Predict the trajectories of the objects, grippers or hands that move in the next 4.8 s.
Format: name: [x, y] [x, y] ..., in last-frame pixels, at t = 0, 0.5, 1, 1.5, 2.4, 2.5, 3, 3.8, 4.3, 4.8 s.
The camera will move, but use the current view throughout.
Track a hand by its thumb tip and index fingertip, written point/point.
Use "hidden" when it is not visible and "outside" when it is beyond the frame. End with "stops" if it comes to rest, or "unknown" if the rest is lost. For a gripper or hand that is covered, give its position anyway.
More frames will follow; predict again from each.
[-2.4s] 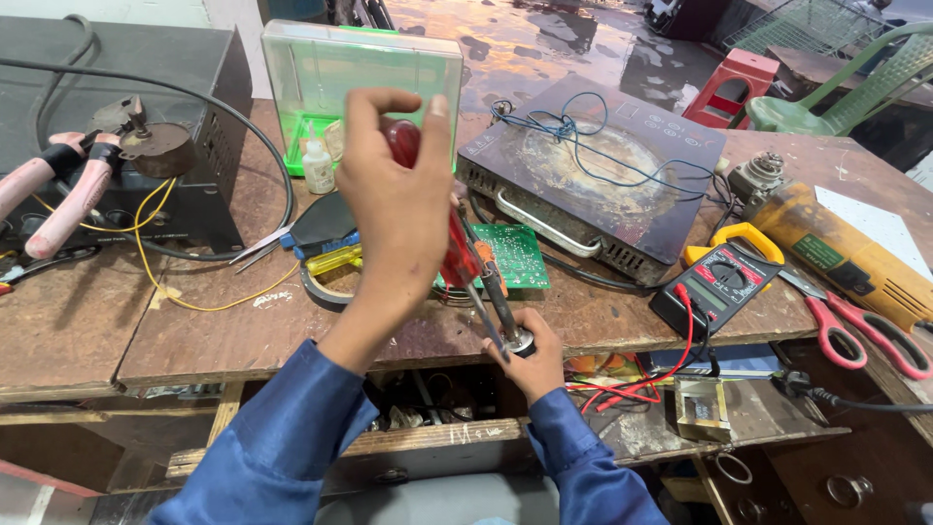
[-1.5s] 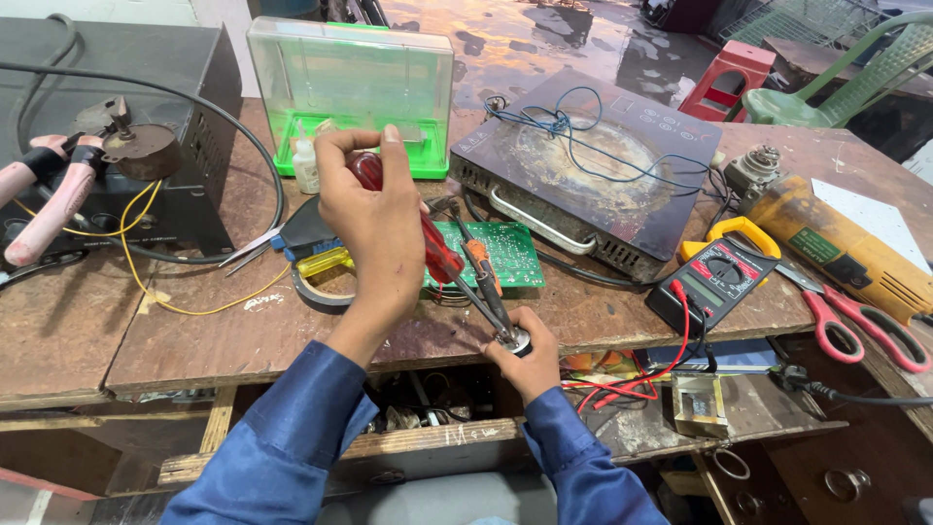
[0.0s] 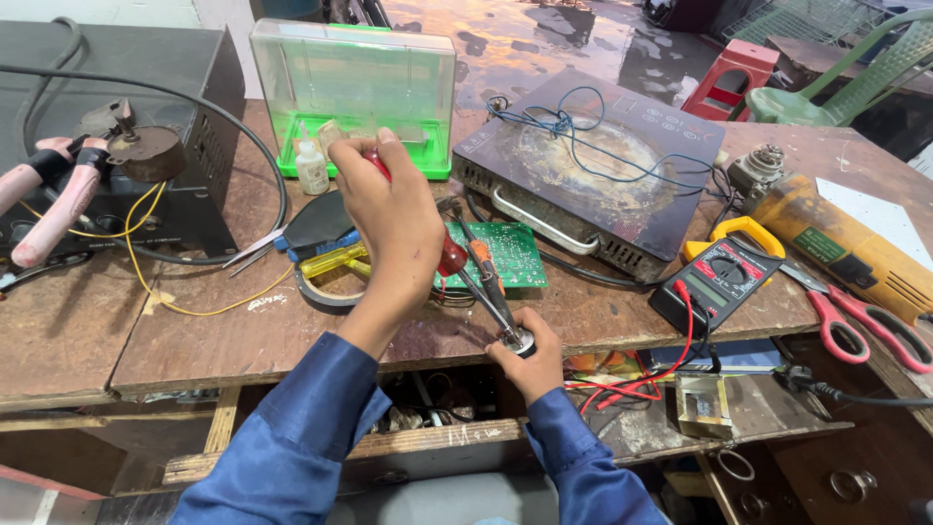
red-handled screwdriver: [450, 257] [449, 257] [463, 243] [463, 247] [468, 241] stops
left hand: [386, 129]/[377, 148] [404, 139]/[381, 145] [418, 147]/[417, 116] [431, 166]/[417, 128] [428, 143]/[438, 117] [437, 145]/[439, 117] [451, 145]/[456, 114] [433, 140]/[445, 110] [435, 142]/[437, 115] [448, 158]/[447, 119]

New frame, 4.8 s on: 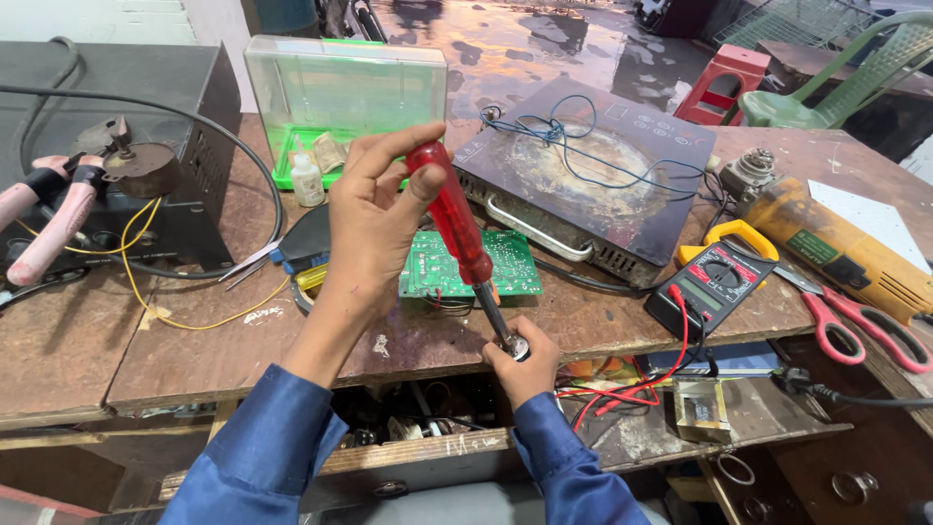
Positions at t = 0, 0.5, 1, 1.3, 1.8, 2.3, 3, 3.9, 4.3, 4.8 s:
left hand: [441, 169]/[439, 129] [427, 171]/[422, 131] [422, 165]/[426, 139] [414, 148]/[432, 128] [433, 141]/[444, 122] [437, 151]/[446, 139] [415, 156]/[432, 129] [428, 158]/[425, 134] stops

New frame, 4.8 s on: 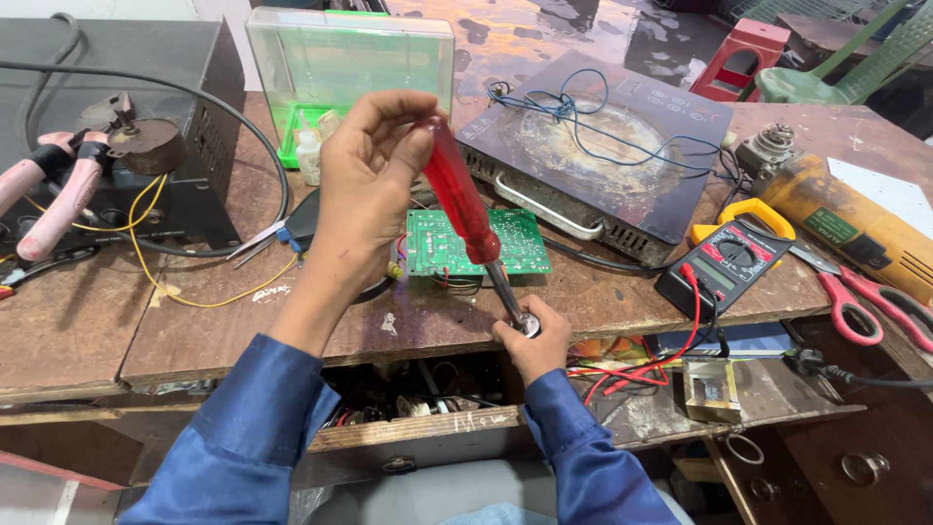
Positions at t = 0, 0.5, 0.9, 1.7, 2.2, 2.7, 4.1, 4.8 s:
red-handled screwdriver: [474, 229] [472, 229] [483, 230] [486, 228] [472, 215] [419, 237] [387, 343] [390, 341]
left hand: [434, 129]/[433, 100] [456, 131]/[450, 107] [432, 134]/[449, 107] [446, 129]/[457, 105] [431, 118]/[401, 64] [410, 115]/[402, 75] [500, 276]/[483, 253] [492, 255]/[474, 245]

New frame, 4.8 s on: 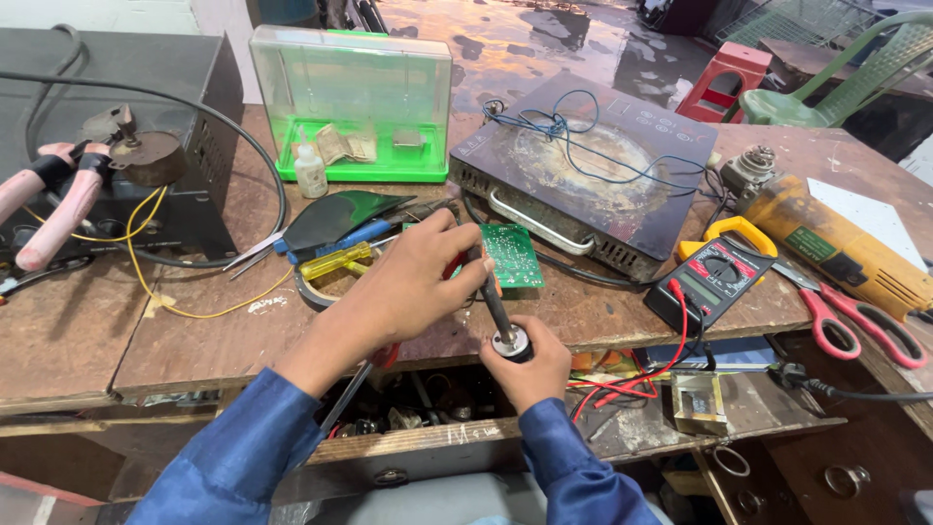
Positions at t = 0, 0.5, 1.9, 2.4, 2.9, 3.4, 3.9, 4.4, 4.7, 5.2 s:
red-handled screwdriver: [383, 353] [399, 350] [490, 250] [494, 255] [495, 258] [494, 257] [491, 247] [488, 242] stops
left hand: [486, 268]/[468, 259] [472, 269]/[473, 221] [468, 161]/[460, 116] [474, 161]/[470, 127] [475, 162]/[470, 127] [473, 162]/[471, 129] [490, 153]/[451, 111] [472, 166]/[479, 107] [480, 146]/[468, 126] [479, 132]/[484, 107]
right hand: [488, 339]/[509, 323] [481, 344]/[495, 331] [483, 349]/[493, 339] stops

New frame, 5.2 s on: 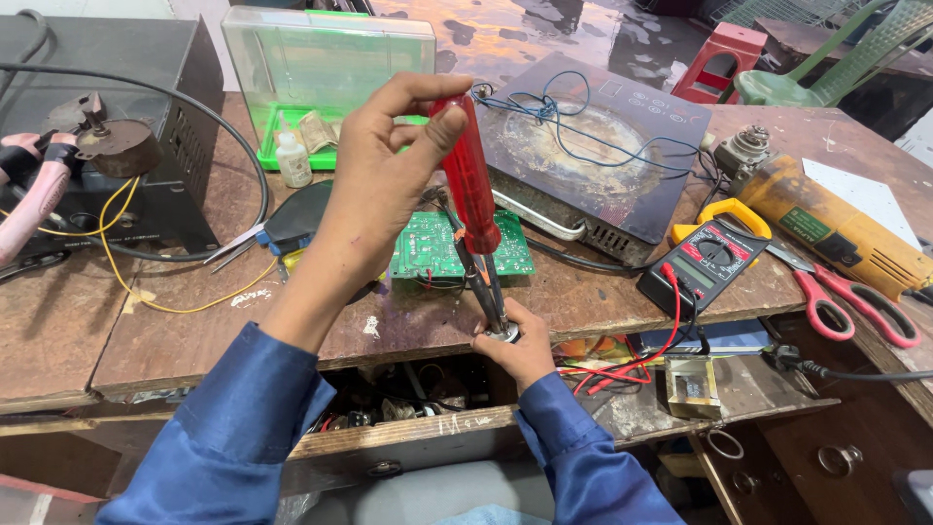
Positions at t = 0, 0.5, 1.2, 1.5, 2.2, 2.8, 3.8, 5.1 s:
left hand: [465, 115]/[469, 89] [457, 110]/[484, 89] [492, 127]/[496, 79] [455, 104]/[467, 79] [478, 125]/[485, 88] [470, 126]/[460, 113] [451, 121]/[464, 84] [469, 124]/[470, 105]

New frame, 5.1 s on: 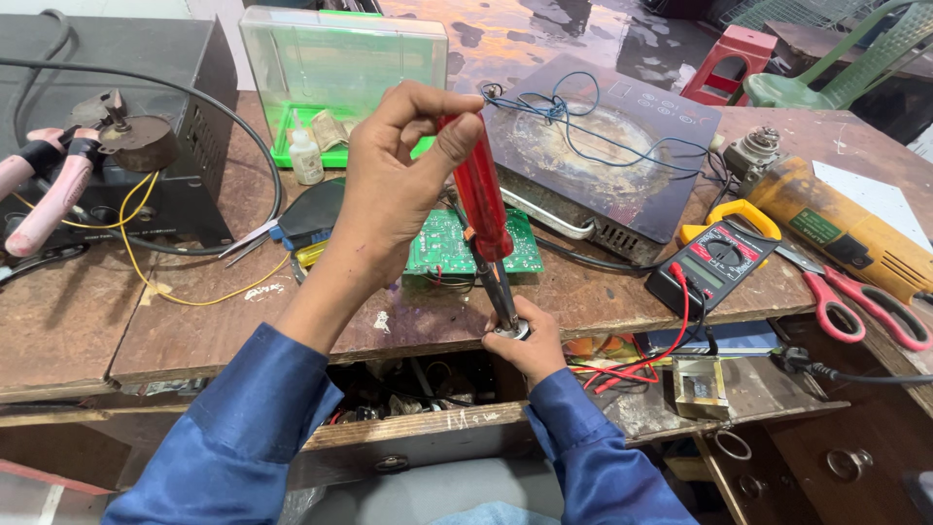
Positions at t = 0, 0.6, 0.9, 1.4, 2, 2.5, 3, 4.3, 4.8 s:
left hand: [480, 122]/[482, 104] [467, 120]/[477, 91] [493, 149]/[497, 103] [478, 155]/[486, 101] [489, 136]/[497, 102] [488, 124]/[515, 106] [452, 119]/[459, 105] [475, 123]/[476, 102] [471, 129]/[470, 116]

